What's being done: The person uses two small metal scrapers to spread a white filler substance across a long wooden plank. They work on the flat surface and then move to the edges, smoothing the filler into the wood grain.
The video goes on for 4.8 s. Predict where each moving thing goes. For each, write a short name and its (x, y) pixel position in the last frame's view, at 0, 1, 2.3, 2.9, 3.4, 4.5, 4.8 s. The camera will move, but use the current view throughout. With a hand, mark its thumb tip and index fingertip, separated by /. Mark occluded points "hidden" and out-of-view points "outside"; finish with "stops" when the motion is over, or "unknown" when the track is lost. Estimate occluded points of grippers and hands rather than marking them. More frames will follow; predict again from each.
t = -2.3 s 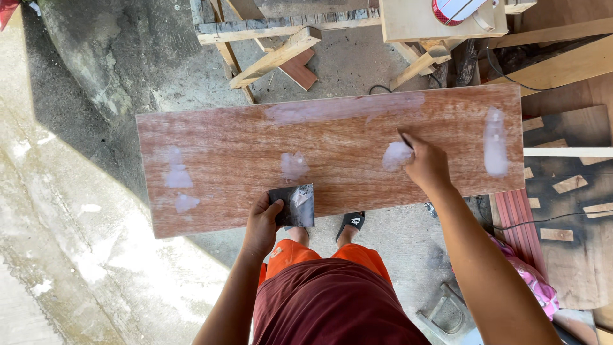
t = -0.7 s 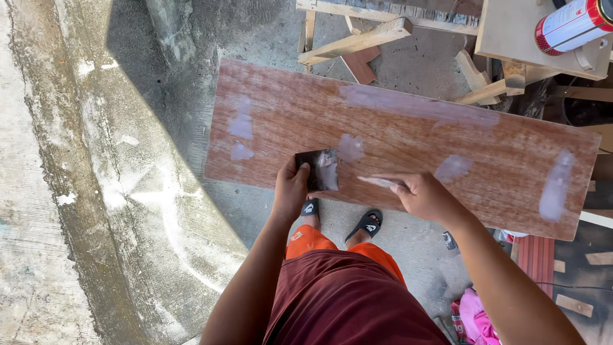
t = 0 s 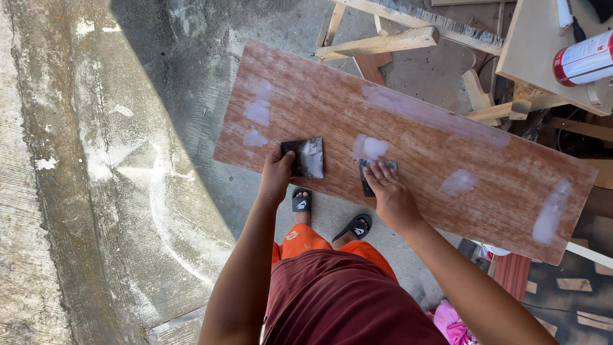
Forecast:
small metal scraper: (303, 158) (291, 177) (203, 160) (205, 168) (209, 163) stops
small metal scraper: (377, 175) (391, 177) (265, 97) (246, 88) (257, 132) (245, 98) (246, 156)
left hand: (288, 153)/(293, 150) (279, 172)/(281, 165) (191, 147)/(202, 140) (196, 155)/(205, 154) (199, 151)/(207, 147) (192, 151)/(200, 146) (195, 151)/(202, 145)
right hand: (383, 187)/(367, 166) (392, 183)/(401, 198) (268, 98)/(272, 89) (258, 95)/(246, 83) (262, 143)/(245, 123) (256, 104)/(242, 91) (254, 165)/(236, 154)

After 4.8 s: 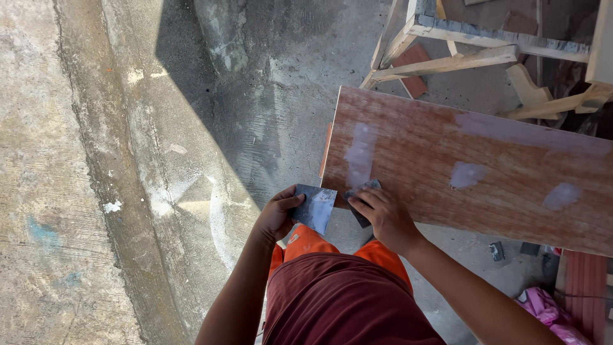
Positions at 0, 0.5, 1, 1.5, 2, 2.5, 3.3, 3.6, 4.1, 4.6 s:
small metal scraper: (313, 208) (300, 196) (416, 199) (460, 200) (457, 190) (469, 208) (466, 223) (460, 217) (464, 198) (456, 186)
small metal scraper: (363, 201) (444, 212) (483, 224) (488, 221) (530, 213) (543, 221) (534, 229) (529, 229) (512, 245) (510, 222)
left hand: (304, 199)/(308, 191) (292, 190)/(294, 183) (406, 192)/(411, 190) (453, 194)/(458, 188) (447, 180)/(454, 179) (455, 187)/(462, 191) (466, 193)/(465, 205) (462, 190)/(465, 198) (463, 174)/(463, 184) (443, 178)/(446, 177)
right hand: (372, 209)/(353, 200) (442, 223)/(439, 216) (483, 238)/(477, 220) (496, 246)/(495, 218) (544, 225)/(540, 206) (558, 231)/(557, 218) (556, 236)/(543, 221) (549, 235)/(538, 221) (528, 243)/(516, 226) (512, 245)/(529, 241)

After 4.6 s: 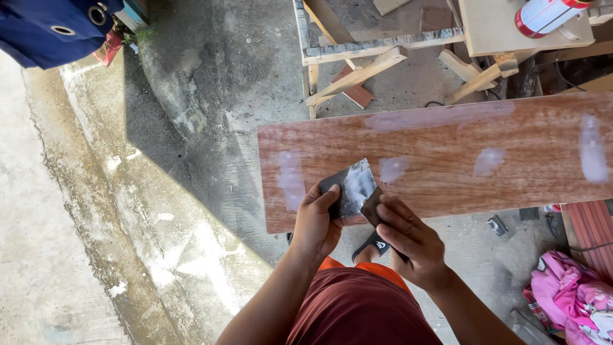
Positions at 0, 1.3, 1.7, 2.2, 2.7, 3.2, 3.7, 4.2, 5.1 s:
small metal scraper: (348, 189) (254, 206) (260, 199) (257, 261) (253, 259) (250, 250) (247, 251) (241, 256) (243, 256)
small metal scraper: (377, 211) (292, 197) (300, 208) (236, 134) (231, 156) (242, 161) (247, 166) (248, 161) (250, 151)
left hand: (335, 186)/(338, 183) (245, 195)/(254, 191) (250, 191)/(253, 191) (244, 260)/(241, 256) (244, 259)/(243, 254) (241, 253)/(241, 247) (238, 255)/(239, 249) (235, 258)/(234, 255) (235, 259)/(236, 255)
right hand: (392, 229)/(387, 223) (295, 192)/(286, 180) (295, 198)/(281, 188) (232, 133)/(229, 140) (225, 152)/(235, 167) (237, 158)/(248, 166) (242, 155)/(255, 167) (240, 142)/(253, 160) (236, 136)/(258, 154)

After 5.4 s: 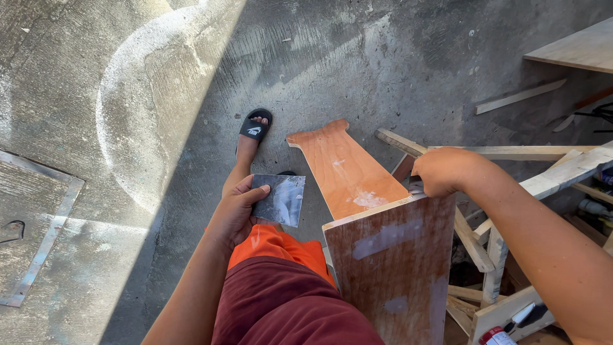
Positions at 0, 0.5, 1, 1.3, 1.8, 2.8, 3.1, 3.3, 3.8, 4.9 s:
small metal scraper: (278, 199) (274, 201) (275, 202) (279, 205) (281, 201) (284, 199) (280, 199) (293, 227) (308, 251) (311, 249)
small metal scraper: (416, 186) (420, 198) (413, 203) (408, 201) (420, 189) (408, 205) (421, 213) (444, 193) (445, 189) (455, 189)
left hand: (270, 189)/(272, 181) (266, 190)/(269, 180) (268, 192)/(271, 185) (272, 195)/(274, 187) (274, 190)/(273, 187) (277, 189)/(277, 186) (273, 189)/(272, 184) (286, 210)/(290, 203) (306, 238)/(322, 232) (308, 236)/(320, 232)
right hand: (433, 184)/(417, 182) (441, 200)/(411, 202) (436, 204)/(406, 204) (433, 204)/(404, 205) (448, 191)/(415, 184) (443, 202)/(397, 215) (461, 206)/(411, 212) (456, 190)/(418, 198) (462, 185)/(428, 196) (493, 190)/(443, 185)

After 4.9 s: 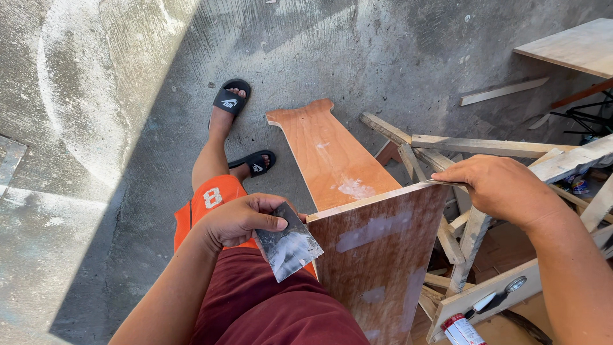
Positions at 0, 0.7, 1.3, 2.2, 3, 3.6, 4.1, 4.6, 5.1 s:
small metal scraper: (446, 182) (447, 173) (444, 183) (441, 179) (428, 184) (423, 199) (444, 157) (413, 184) (420, 162)
right hand: (486, 187)/(434, 177) (490, 174)/(438, 171) (498, 190)/(436, 187) (489, 185)/(435, 174) (468, 186)/(419, 183) (462, 210)/(411, 191) (486, 161)/(433, 155) (429, 200)/(432, 206) (444, 162)/(399, 170)

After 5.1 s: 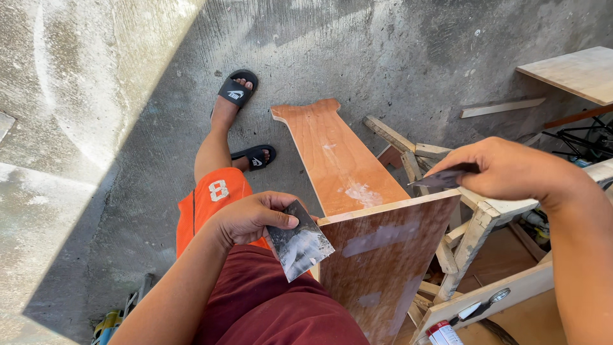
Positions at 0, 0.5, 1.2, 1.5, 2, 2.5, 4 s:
small metal scraper: (443, 177) (423, 184) (421, 152) (408, 195) (418, 203) hidden (413, 196)
right hand: (468, 181)/(421, 183) (423, 184)/(415, 180) (449, 152)/(409, 173) (437, 198)/(396, 195) (432, 205)/(396, 205) (458, 195)/(437, 205) (448, 204)/(404, 196)

